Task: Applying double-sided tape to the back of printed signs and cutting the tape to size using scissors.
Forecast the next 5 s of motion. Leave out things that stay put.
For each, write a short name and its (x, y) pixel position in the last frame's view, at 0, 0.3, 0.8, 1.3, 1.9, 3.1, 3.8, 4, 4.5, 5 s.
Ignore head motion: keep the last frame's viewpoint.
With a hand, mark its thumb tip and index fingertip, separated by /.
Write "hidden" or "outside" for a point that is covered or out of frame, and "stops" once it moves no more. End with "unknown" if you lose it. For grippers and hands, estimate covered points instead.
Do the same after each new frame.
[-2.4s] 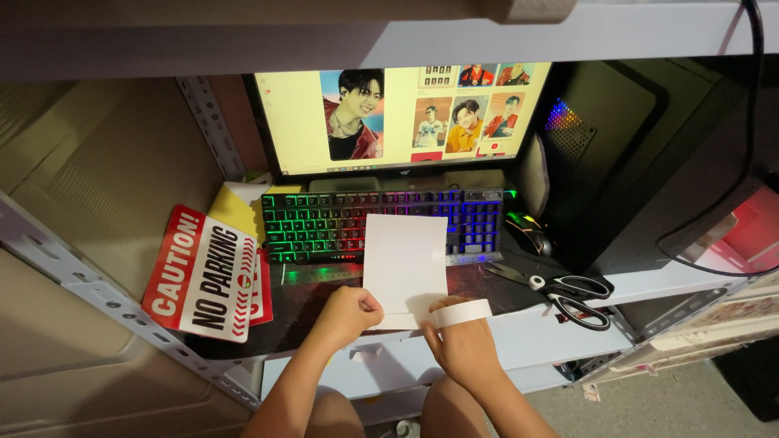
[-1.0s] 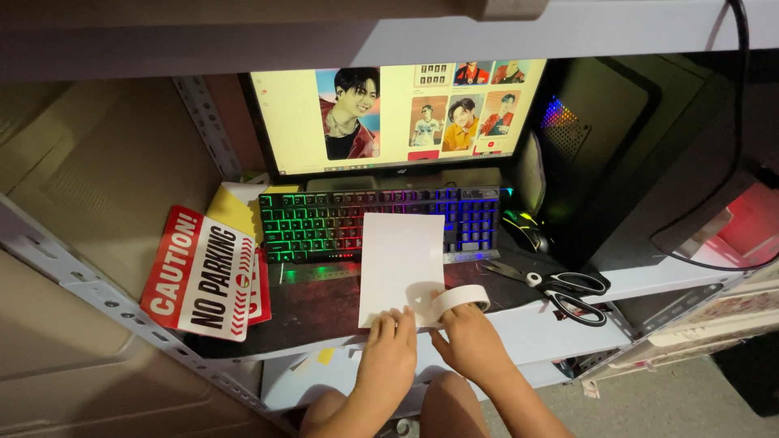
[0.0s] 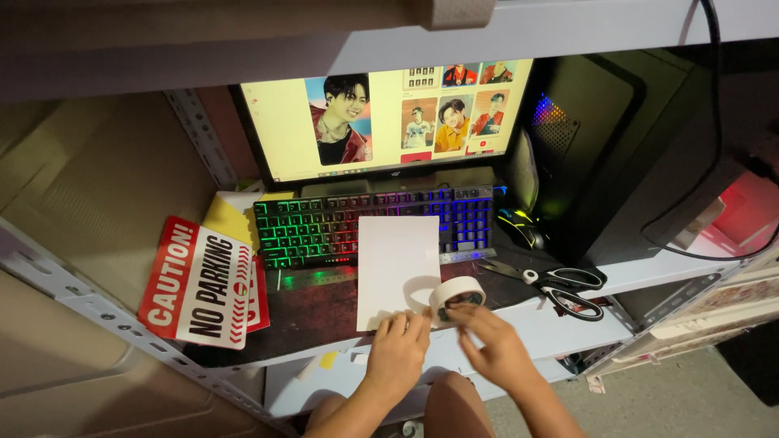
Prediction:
white double-sided tape roll: (458, 299) (457, 296) (460, 297) (456, 295) (457, 296) (456, 297) (452, 283) (464, 287) (488, 278) (273, 305)
black and white scissors: (544, 283) (541, 279) (559, 327) (486, 394) (460, 375) (455, 372) (459, 369) (460, 365) (464, 364) (490, 356)
left hand: (416, 333)/(428, 309) (420, 336)/(421, 311) (436, 304)/(436, 301) (428, 300)/(436, 301) (430, 302)/(437, 306) (431, 301)/(436, 307) (439, 272)/(445, 284) (454, 266)/(451, 270) (483, 289)/(490, 293) (269, 340)/(293, 296)
right hand: (463, 330)/(450, 312) (563, 298)/(562, 272) (562, 359)/(584, 358) (501, 426)/(509, 416) (459, 406)/(489, 410) (450, 406)/(480, 415) (461, 399)/(488, 407) (461, 395)/(487, 400) (469, 395)/(487, 398) (500, 376)/(483, 395)

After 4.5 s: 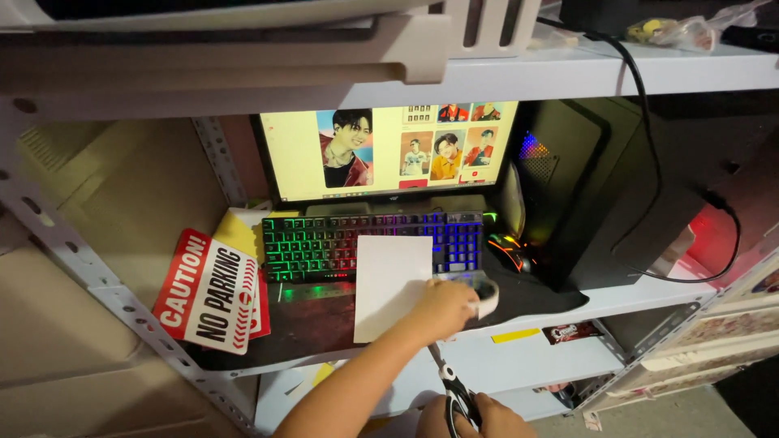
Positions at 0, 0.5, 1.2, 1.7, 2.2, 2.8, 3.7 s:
white double-sided tape roll: (473, 296) (271, 312) stops
black and white scissors: (450, 380) (475, 374) (518, 356) (510, 358) (507, 327) (511, 340) (528, 349)
No Parking sign with white back: (393, 288) (393, 288) (396, 289) (379, 314) (405, 353) (393, 371) (411, 388)
left hand: (470, 307)/(476, 312) (265, 348)/(290, 306) (424, 353)/(432, 330) (349, 305)/(352, 306) (339, 314)/(339, 316) (344, 340)/(325, 308) (368, 396)/(358, 345)
right hand: (454, 411)/(473, 416) (485, 394)/(468, 413) (524, 384)/(529, 398) (495, 387)/(504, 394) (477, 358)/(471, 344) (465, 371)/(478, 361) (482, 354)/(496, 346)

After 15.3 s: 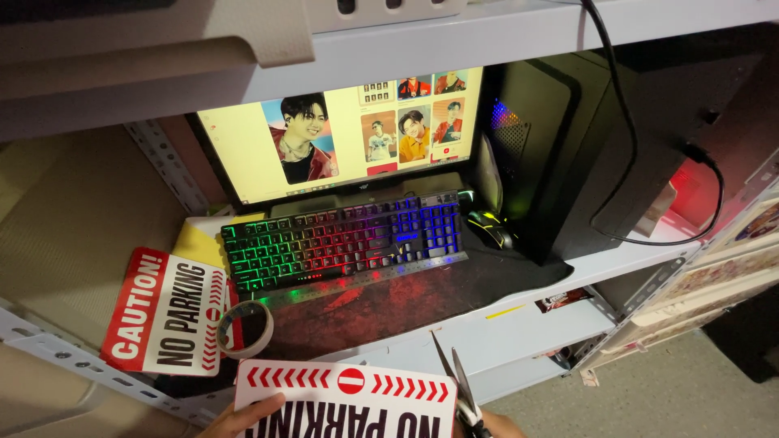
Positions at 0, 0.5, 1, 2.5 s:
left hand: (272, 431)/(282, 388) (281, 391)/(282, 381) (277, 399)/(280, 380) outside/(283, 384)

